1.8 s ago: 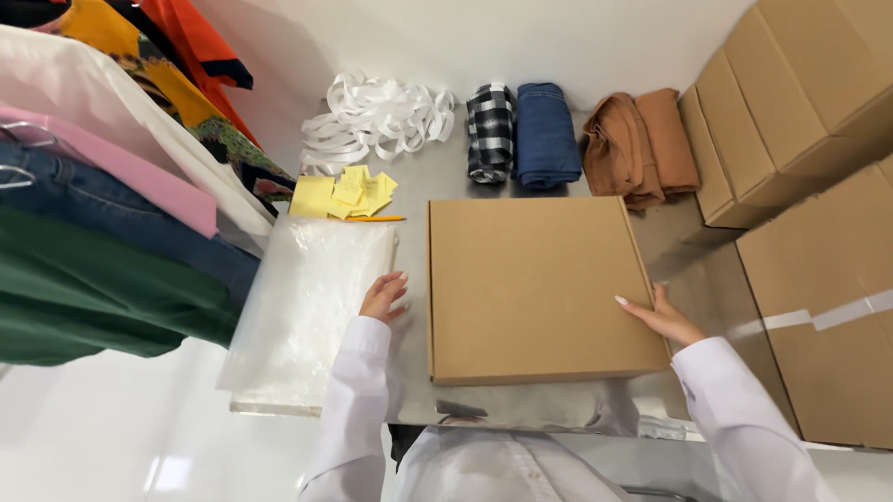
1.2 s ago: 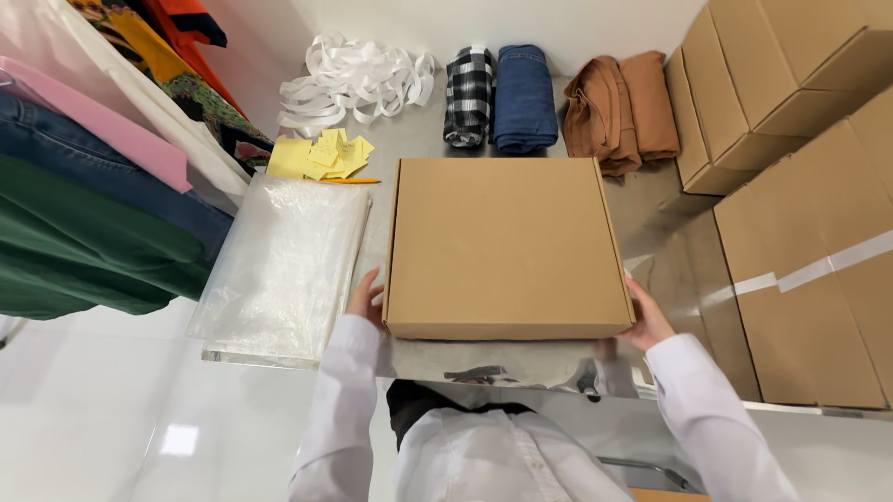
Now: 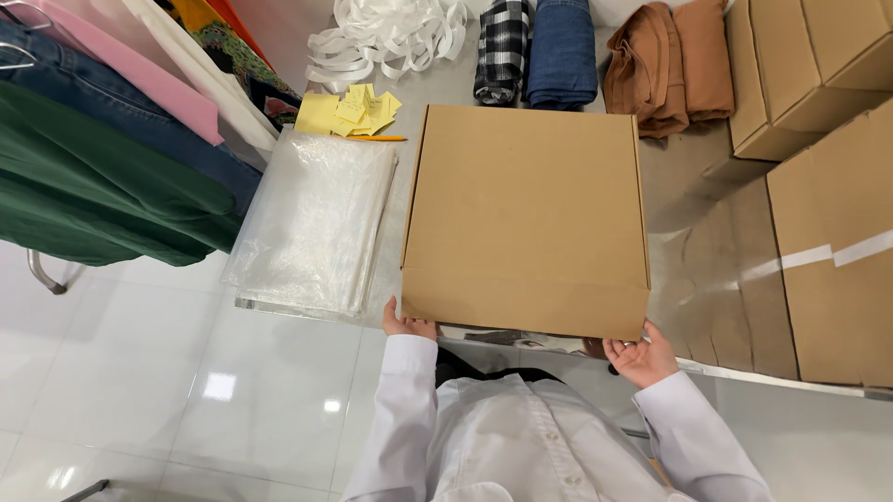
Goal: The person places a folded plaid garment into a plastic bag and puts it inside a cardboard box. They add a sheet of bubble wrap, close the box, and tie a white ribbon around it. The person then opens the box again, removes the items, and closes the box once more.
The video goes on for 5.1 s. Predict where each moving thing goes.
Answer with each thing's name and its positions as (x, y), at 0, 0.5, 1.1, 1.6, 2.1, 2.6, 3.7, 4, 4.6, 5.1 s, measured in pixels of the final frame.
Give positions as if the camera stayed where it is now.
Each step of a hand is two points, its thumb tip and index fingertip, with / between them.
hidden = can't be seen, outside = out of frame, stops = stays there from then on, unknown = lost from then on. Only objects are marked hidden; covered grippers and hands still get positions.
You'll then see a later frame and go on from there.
brown cardboard box with hinged lid: (527, 220) (541, 219) (558, 196) (560, 162) (553, 134) (553, 115) (546, 104) stops
dark folded garment in clear plastic bag: hidden hidden (527, 239) (527, 239) (527, 239) (527, 239) (527, 239) (527, 229) (524, 231) (588, 181)
left hand: (394, 293)/(406, 300) (365, 231)/(388, 231) (376, 113)/(396, 116) (373, 90)/(409, 116) (425, 111)/(429, 120) (425, 99)/(437, 101) (464, 189)/(460, 205) (467, 205)/(435, 200) (472, 212)/(432, 217) (517, 141)/(499, 129)
right hand: (643, 313)/(631, 321) (692, 276)/(686, 281) (768, 169)/(757, 193) (758, 116)/(743, 150) (684, 129)/(675, 126) (673, 133)/(670, 129) (596, 214)/(602, 203) (582, 226)/(616, 211) (557, 210)/(585, 224) (622, 209)/(634, 205)

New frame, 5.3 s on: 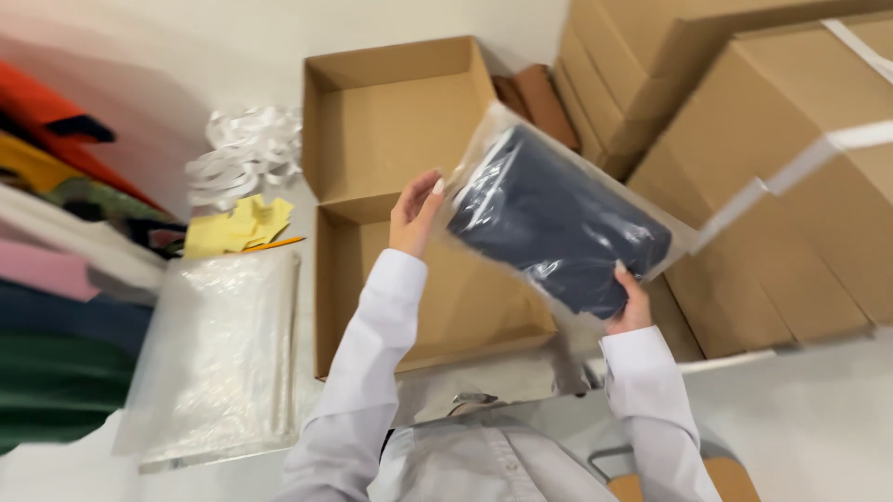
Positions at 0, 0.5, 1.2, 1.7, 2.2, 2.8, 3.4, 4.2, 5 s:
brown cardboard box with hinged lid: (416, 212) (416, 212) (416, 212) (425, 170) (423, 167) (449, 188) (459, 221) (439, 233) (443, 236)
dark folded garment in clear plastic bag: (561, 220) (610, 257) (623, 248) stops
left hand: (442, 187)/(436, 171) (490, 217)/(494, 218) (418, 201)/(421, 205) (341, 116)/(322, 154) (320, 139)/(320, 152) (354, 199)/(348, 200) (338, 191)/(339, 184) (276, 224)/(195, 182) (318, 253)/(328, 264)
right hand: (615, 258)/(610, 255) (624, 279)/(608, 294) (547, 213)/(551, 193) (528, 209)/(540, 178) (526, 205)/(535, 183) (535, 176)/(561, 160) (555, 157)/(565, 140) (593, 168)/(598, 123) (569, 209)/(569, 210)

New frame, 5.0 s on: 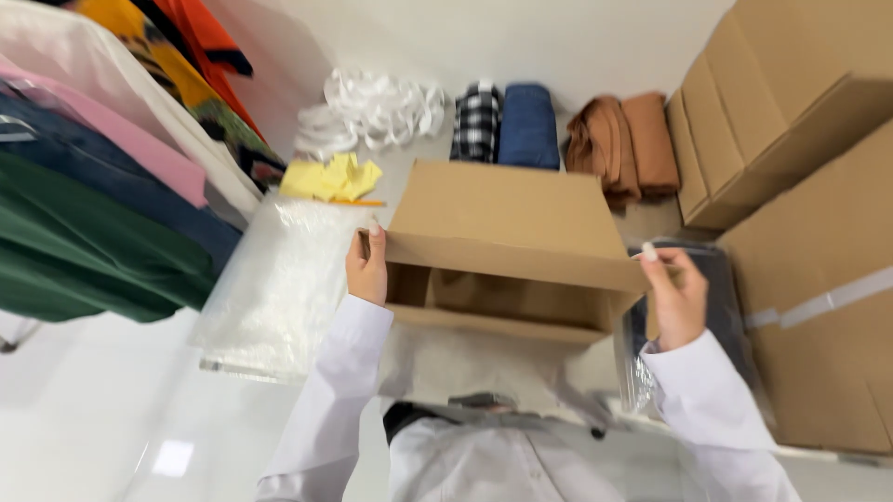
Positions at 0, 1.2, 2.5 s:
brown cardboard box with hinged lid: (505, 244) (514, 266) (513, 265)
left hand: (377, 225)/(383, 239) (419, 302)/(399, 289) (415, 301)/(395, 292)
right hand: (645, 252)/(643, 253) (587, 325)/(610, 290) (589, 325)/(608, 299)

